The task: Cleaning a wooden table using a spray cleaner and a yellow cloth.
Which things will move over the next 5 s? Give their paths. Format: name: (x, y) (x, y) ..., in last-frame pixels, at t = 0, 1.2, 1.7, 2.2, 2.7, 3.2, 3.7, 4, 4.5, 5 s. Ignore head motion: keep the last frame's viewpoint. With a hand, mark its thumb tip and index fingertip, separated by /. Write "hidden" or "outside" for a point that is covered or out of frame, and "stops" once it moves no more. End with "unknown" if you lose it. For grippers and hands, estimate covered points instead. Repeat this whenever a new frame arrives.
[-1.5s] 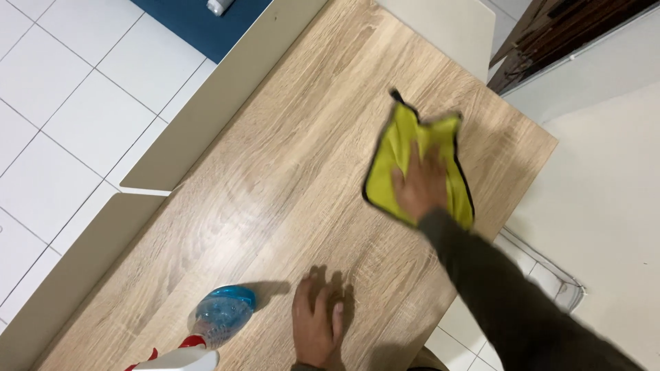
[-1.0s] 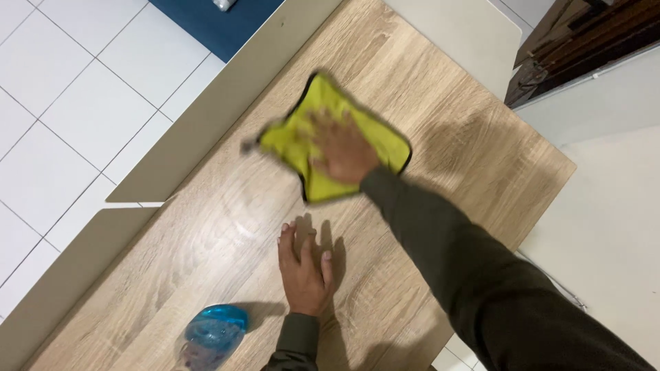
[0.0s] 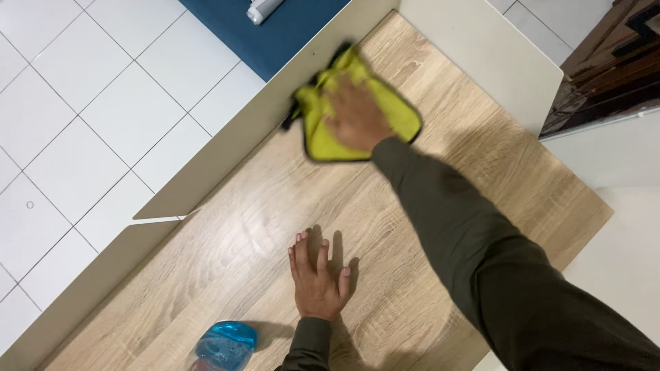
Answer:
yellow cloth with black trim: (353, 108) (413, 52) (420, 109) (415, 60) (498, 162) (403, 157) (511, 201) (422, 244) (383, 102) (439, 79)
right hand: (325, 118)/(328, 87) (374, 52)/(383, 22) (386, 98)/(407, 70) (380, 46)/(399, 17) (465, 139)/(495, 121) (363, 168)/(378, 132) (475, 180)/(506, 155) (379, 248)/(393, 213) (341, 127)/(338, 92) (400, 76)/(415, 39)

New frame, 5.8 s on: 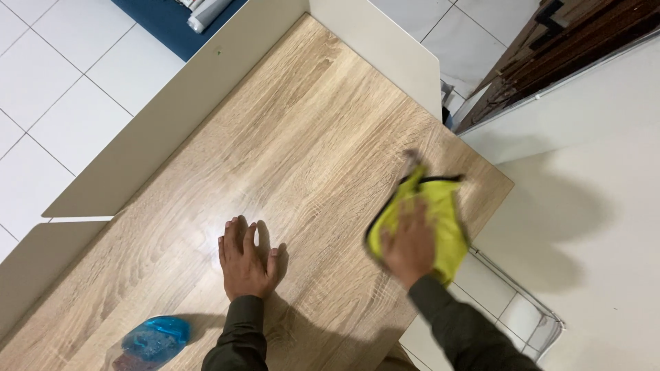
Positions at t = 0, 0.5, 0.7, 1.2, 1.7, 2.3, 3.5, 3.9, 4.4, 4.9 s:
yellow cloth with black trim: (421, 225) (430, 156) (457, 188) (393, 191) (447, 177) (463, 185) (464, 176) (431, 240) (483, 193) (454, 241)
left hand: (274, 246)/(252, 223) (273, 249)/(251, 225) (273, 249)/(251, 225) (272, 249)/(250, 226) (274, 248)/(251, 224) (271, 248)/(249, 225) (265, 257)/(244, 235) (273, 258)/(249, 233) (321, 345)/(303, 315) (324, 365)/(313, 337)
right hand: (385, 222)/(406, 194) (389, 154)/(410, 126) (419, 175)/(446, 150) (355, 200)/(365, 166) (412, 164)/(435, 138) (427, 174)/(451, 151) (432, 169)/(456, 147) (408, 246)/(435, 224) (455, 190)/(493, 179) (457, 240)/(477, 238)

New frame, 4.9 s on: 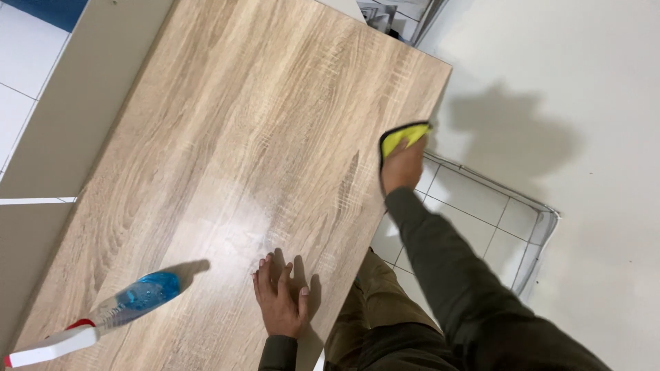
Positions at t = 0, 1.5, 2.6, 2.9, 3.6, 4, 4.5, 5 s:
yellow cloth with black trim: (403, 142) (390, 167) (402, 79) (399, 62) (413, 118) (354, 211) (306, 320) outside
left hand: (304, 285)/(289, 264) (324, 284)/(307, 259) (321, 279)/(304, 255) (320, 278)/(300, 254) (316, 278)/(296, 252) (298, 307)/(278, 284) outside outside
right hand: (404, 140)/(423, 134) (390, 161)/(397, 159) (369, 83)/(376, 53) (365, 48)/(374, 24) (391, 122)/(424, 107) (333, 219)/(363, 200) (290, 327)/(318, 307) outside/(281, 370)

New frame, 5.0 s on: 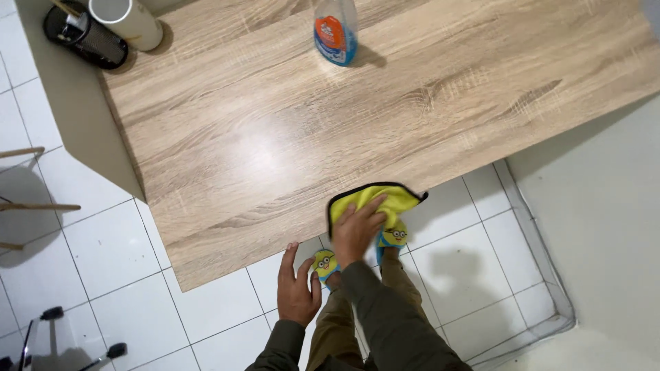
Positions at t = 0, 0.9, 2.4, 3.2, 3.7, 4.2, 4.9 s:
yellow cloth with black trim: (371, 206) (340, 138) (272, 225) (317, 210) (326, 203) (215, 257) (258, 191)
left hand: (314, 272)/(313, 258) (385, 278)/(379, 263) (353, 328)/(339, 319) (342, 342)/(329, 333) (341, 340)/(328, 330) (324, 356)/(312, 348) (287, 354)/(278, 344)
right hand: (354, 203)/(389, 195) (314, 180)/(304, 142) (290, 256)/(256, 253) (331, 247)/(297, 233) (341, 244)/(308, 227) (230, 288)/(194, 286) (249, 198)/(248, 195)

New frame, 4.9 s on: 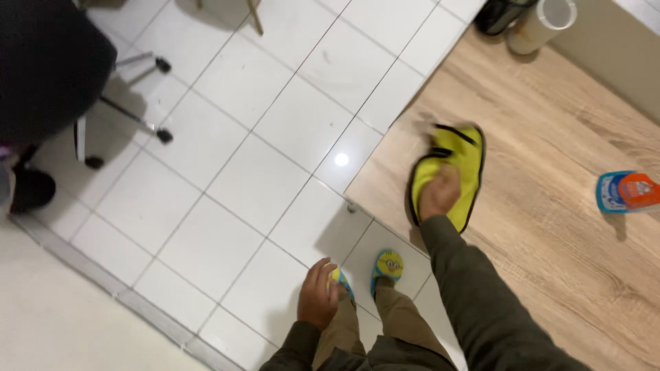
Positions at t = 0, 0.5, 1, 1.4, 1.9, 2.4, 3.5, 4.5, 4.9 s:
yellow cloth with black trim: (449, 175) (400, 88) (419, 85) (452, 35) (444, 66) (520, 92) (631, 33) outside (629, 57)
left hand: (332, 281)/(334, 267) (378, 166)/(384, 152) (386, 175)/(380, 151) (389, 176)/(386, 155) (390, 174)/(387, 153) (383, 168)/(379, 150) (379, 169)/(374, 151) (376, 171)/(371, 154) (427, 205)/(421, 187)
right hand: (438, 171)/(435, 166) (422, 64)/(417, 65) (410, 72)/(415, 66) (460, 19)/(470, 8) (442, 49)/(439, 53) (549, 84)/(542, 80) (592, 25)/outside outside (620, 75)/(610, 52)

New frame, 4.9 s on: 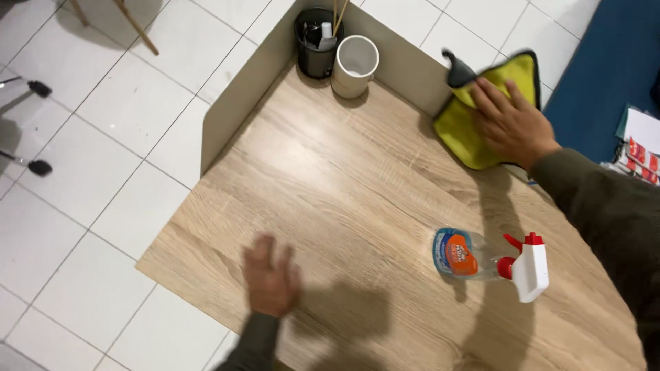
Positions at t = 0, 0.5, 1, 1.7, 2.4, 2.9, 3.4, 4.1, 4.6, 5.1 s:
yellow cloth with black trim: (490, 111) (429, 98) (522, 172) (495, 130) (499, 150) (615, 210) (597, 187) (567, 173) outside (600, 222)
left hand: (294, 263)/(287, 243) (341, 287)/(332, 264) (340, 286)/(331, 264) (331, 285)/(324, 265) (332, 281)/(327, 263) (335, 275)/(330, 258) (339, 270)/(337, 253) (509, 321)/(514, 292) (514, 308)/(518, 290) (507, 312)/(508, 290)
right hand: (484, 129)/(473, 104) (427, 104)/(421, 88) (526, 182)/(513, 166) (502, 132)/(495, 102) (501, 169)/(494, 149) (592, 203)/(607, 196) (607, 186)/(623, 166) (652, 207)/(631, 205) outside outside/(627, 219)

